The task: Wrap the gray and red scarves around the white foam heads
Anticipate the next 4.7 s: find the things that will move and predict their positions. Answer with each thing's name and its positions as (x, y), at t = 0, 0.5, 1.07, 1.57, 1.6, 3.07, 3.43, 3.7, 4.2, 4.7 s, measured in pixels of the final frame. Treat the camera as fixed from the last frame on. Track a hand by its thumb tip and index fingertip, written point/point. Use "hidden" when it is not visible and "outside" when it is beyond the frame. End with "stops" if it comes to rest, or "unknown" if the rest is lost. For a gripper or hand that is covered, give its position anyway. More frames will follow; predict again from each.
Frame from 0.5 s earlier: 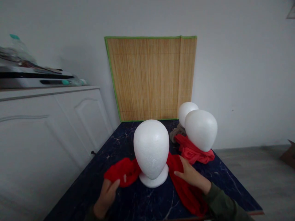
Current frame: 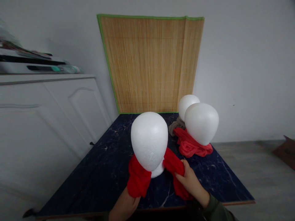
dark red scarf: (171, 166) (152, 181) (156, 181) (153, 179) (152, 178) (203, 190) (202, 189) stops
white foam head: (149, 142) (149, 142) (149, 142) (149, 142) (149, 142) (226, 160) stops
right hand: (177, 173)/(177, 162) (161, 195)/(154, 179) (164, 170)/(156, 173) (168, 169)/(164, 168) (169, 169)/(165, 167) unknown

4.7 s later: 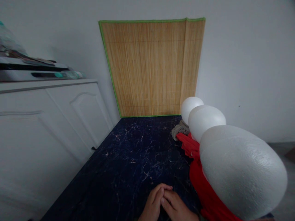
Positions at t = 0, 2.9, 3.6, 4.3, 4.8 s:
dark red scarf: (206, 196) (156, 178) (152, 165) (147, 159) (149, 164)
left hand: (163, 187)/(170, 188) (153, 146)/(148, 138) (135, 148)/(137, 145) (132, 146)/(130, 141) (148, 157)/(149, 151)
right hand: (161, 200)/(156, 204) (157, 146)/(160, 136) (169, 142)/(169, 136) (170, 143)/(168, 138) (156, 154)/(152, 149)

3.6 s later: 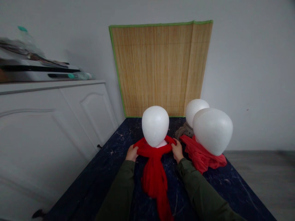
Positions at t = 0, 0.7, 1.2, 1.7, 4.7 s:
dark red scarf: (154, 166) (150, 160) (152, 164) (171, 149) (148, 161)
white foam head: (155, 127) (155, 127) (155, 127) (155, 127) (118, 118)
left hand: (139, 148)/(141, 145) (135, 146)/(134, 141) (151, 158)/(153, 152) (123, 150)/(123, 144) (128, 131)/(113, 131)
right hand: (172, 144)/(172, 138) (173, 145)/(172, 140) (159, 155)/(155, 150) (182, 145)/(180, 143) (160, 194)/(151, 195)

